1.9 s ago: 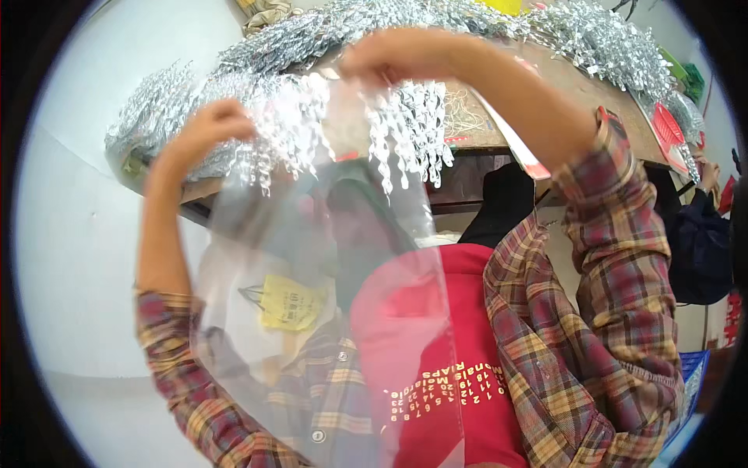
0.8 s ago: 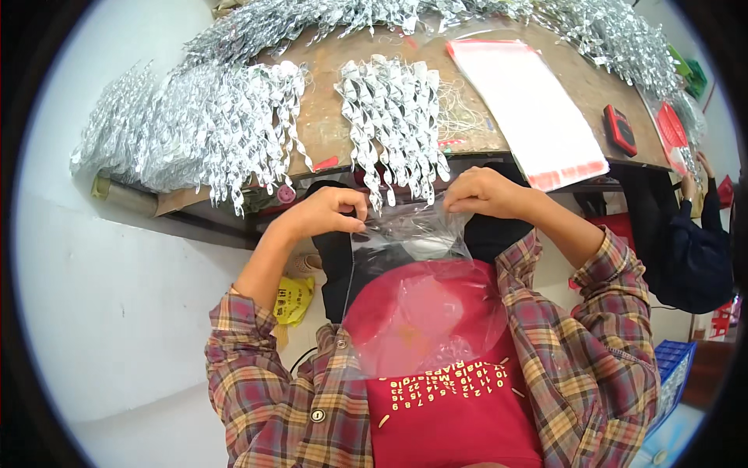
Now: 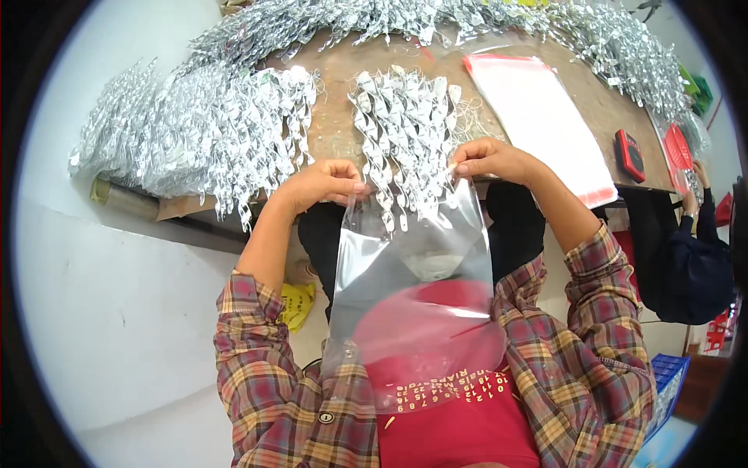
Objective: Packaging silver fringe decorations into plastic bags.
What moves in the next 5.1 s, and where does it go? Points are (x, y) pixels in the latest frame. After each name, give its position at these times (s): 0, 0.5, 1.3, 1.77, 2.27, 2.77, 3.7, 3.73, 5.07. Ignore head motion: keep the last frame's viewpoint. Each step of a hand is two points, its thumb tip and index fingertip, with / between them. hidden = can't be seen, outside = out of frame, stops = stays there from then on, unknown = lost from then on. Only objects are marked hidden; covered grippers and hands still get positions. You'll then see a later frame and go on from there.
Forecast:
clear plastic bag: (415, 287) (411, 231) (393, 204) (391, 204) (398, 204) (395, 210) (396, 213) (394, 215) (389, 209)
small bunch of silver spiral decorations: (406, 140) (406, 140) (413, 151) (414, 170) (412, 170) (409, 170) (413, 176) (411, 174) (394, 142)
left hand: (363, 185)/(360, 185) (366, 138)/(361, 142) (364, 149)/(364, 153) (365, 148)/(365, 152) (360, 149)/(361, 152) (356, 143)/(356, 146) (363, 144)/(363, 144) (362, 144)/(361, 144) (327, 134)/(325, 130)
right hand: (459, 172)/(457, 177) (455, 131)/(451, 135) (381, 54)/(384, 56) (379, 76)/(377, 78) (382, 68)/(385, 72) (447, 60)/(440, 65) (403, 67)/(403, 76) (400, 63)/(399, 72) (464, 152)/(464, 148)

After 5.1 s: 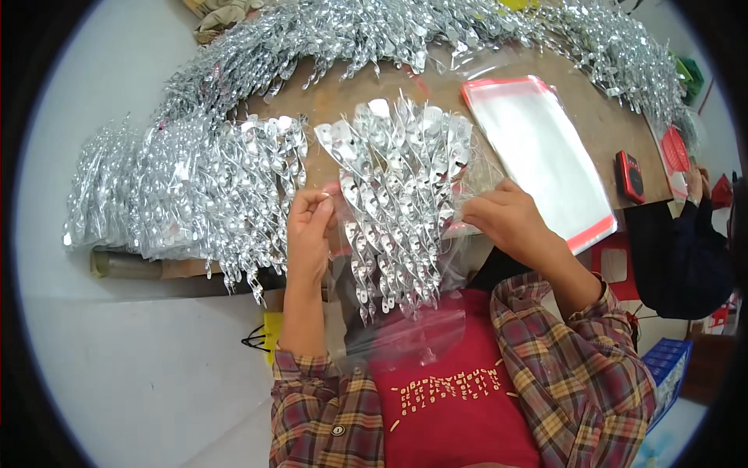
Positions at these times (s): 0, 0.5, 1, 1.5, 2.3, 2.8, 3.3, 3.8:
clear plastic bag: (397, 281) (353, 74) (369, 50) (373, 37) (409, 99) (407, 165) (397, 168) (394, 165)
small bunch of silver spiral decorations: (395, 205) (347, 45) (363, 44) (368, 38) (383, 93) (391, 150) (384, 155) (383, 154)
red adhesive backing strip: hidden hidden outside outside (510, 80) (459, 215) (453, 216) (464, 209)
left hand: (326, 205)/(323, 201) (193, 49)/(197, 42) (219, 36)/(225, 31) (229, 25)/(233, 22) (476, 37)/(481, 34) (371, 195)/(368, 193) (399, 248)/(405, 256) (403, 254)/(412, 259)
right hand: (470, 221)/(470, 218) (492, 5)/outside (484, 3)/outside outside (456, 193)/(441, 166) (454, 287)/(438, 265) (454, 273)/(453, 268) (414, 254)/(415, 250)

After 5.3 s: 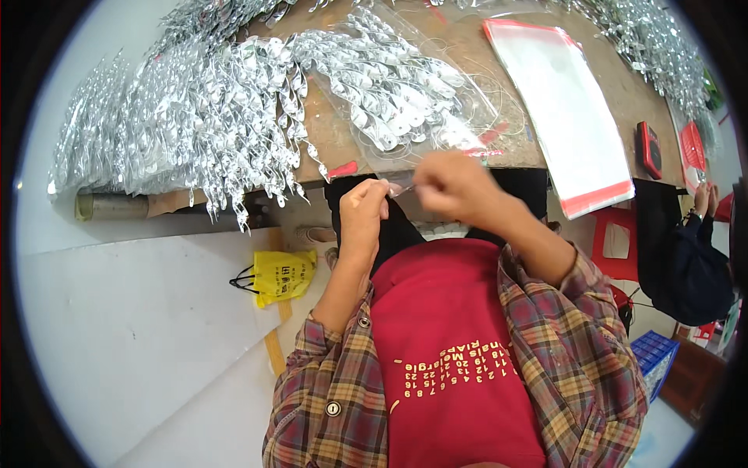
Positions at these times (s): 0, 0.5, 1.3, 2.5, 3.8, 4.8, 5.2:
clear plastic bag: (397, 96) (386, 102) (388, 92) (376, 101) (379, 87) stops
small bunch of silver spiral decorations: (392, 84) (381, 87) (373, 81) (375, 101) (376, 87) stops
left hand: (384, 183)/(396, 191) (351, 199)/(347, 176) (344, 163)/(354, 140) (347, 164)/(335, 147) (384, 172)/(368, 141) (384, 174)/(354, 133) (398, 167)/(376, 120)
right hand: (433, 182)/(430, 177) (665, 165)/(667, 159) (471, 174)/(484, 137) (450, 130)/(449, 112) (408, 169)/(405, 118) (431, 153)/(447, 97) (426, 161)/(438, 105)

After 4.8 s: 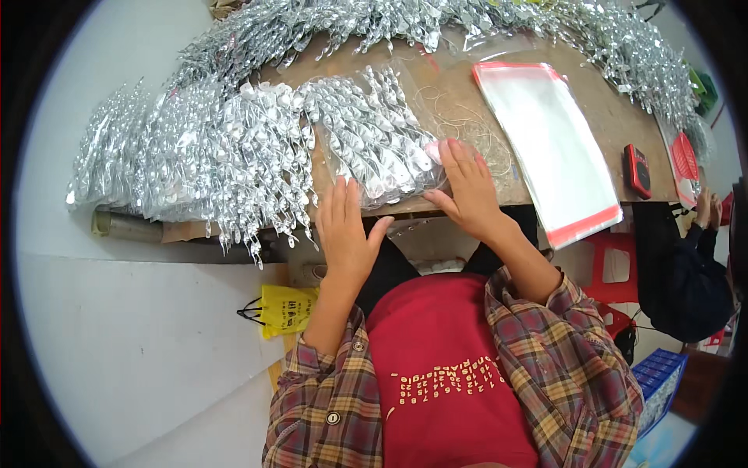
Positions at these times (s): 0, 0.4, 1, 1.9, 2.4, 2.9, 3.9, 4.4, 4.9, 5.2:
clear plastic bag: (376, 138) (377, 133) (395, 135) (217, 136) (235, 239) (157, 226) (166, 160) stops
small bunch of silver spiral decorations: (374, 138) (373, 134) (391, 137) (214, 138) (234, 236) (156, 224) (166, 160) stops
left hand: (383, 216)/(356, 179) (396, 209)/(375, 167) (349, 182)/(331, 165) (174, 166)/(187, 147) (170, 258)/(188, 231) (120, 257)/(126, 234) (180, 164)/(160, 144) (285, 178)/(276, 150) (237, 251)/(217, 241) (258, 190)/(233, 171)
right hand: (425, 197)/(438, 145) (421, 203)/(431, 152) (451, 193)/(460, 161) (470, 190)/(475, 190) (350, 159)/(334, 114) (336, 139)/(316, 112) (400, 139)/(393, 127) (361, 181)/(363, 169) (353, 177)/(345, 162) (339, 182)/(331, 159)

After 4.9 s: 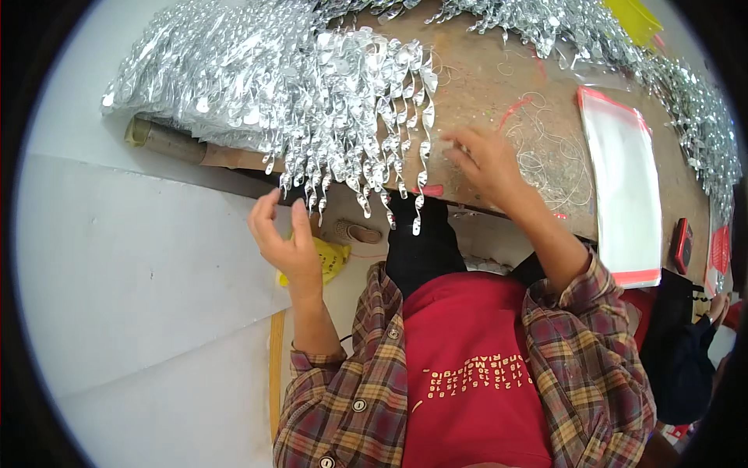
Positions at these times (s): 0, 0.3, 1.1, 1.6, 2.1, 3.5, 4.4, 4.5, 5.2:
large bunch of silver spiral decorations: (356, 115) (358, 112) (395, 89) (391, 86) (389, 93) (394, 94) (411, 88) (413, 88) (402, 84)
left hand: (300, 197)/(280, 181) (338, 137)/(314, 109) (426, 137)/(441, 102) (425, 123)/(428, 96) (420, 110)/(420, 91) (433, 217)/(435, 210) (409, 136)/(404, 104) (411, 127)/(406, 94) (392, 114)/(392, 97)
right hand: (447, 157)/(442, 139) (426, 155)/(423, 129) (472, 119)/(474, 95) (445, 127)/(453, 100) (452, 163)/(456, 137) (443, 153)/(432, 138) (425, 191)/(418, 156) (420, 201)/(409, 166) (430, 178)/(413, 160)

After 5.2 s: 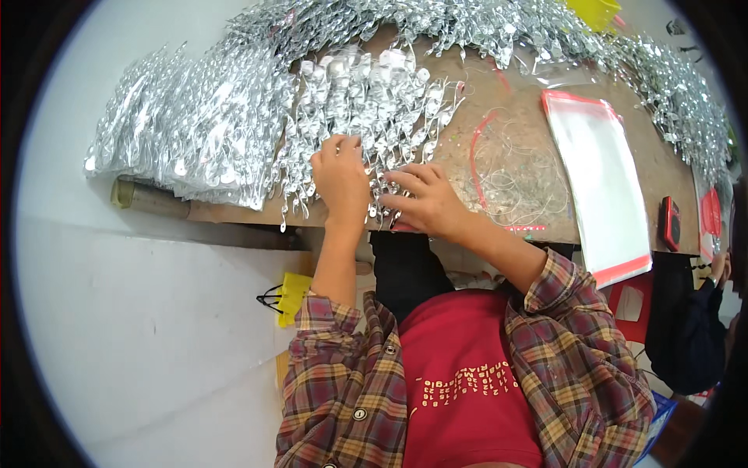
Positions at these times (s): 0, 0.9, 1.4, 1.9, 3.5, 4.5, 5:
large bunch of silver spiral decorations: (365, 123) (357, 125) (361, 130) (360, 133) (345, 130) (352, 127) (354, 127)
left hand: (360, 153)/(357, 136) (401, 173)/(410, 158) (381, 223)/(377, 199) (387, 216)/(390, 196) (377, 194)/(377, 179) (394, 188)/(399, 163) (396, 181)/(398, 166)
right hand: (405, 210)/(385, 197) (432, 56)/(430, 55) (447, 176)/(430, 168) (448, 189)/(435, 183) (436, 181)/(422, 177) (454, 183)/(442, 176) (461, 180)/(445, 175)

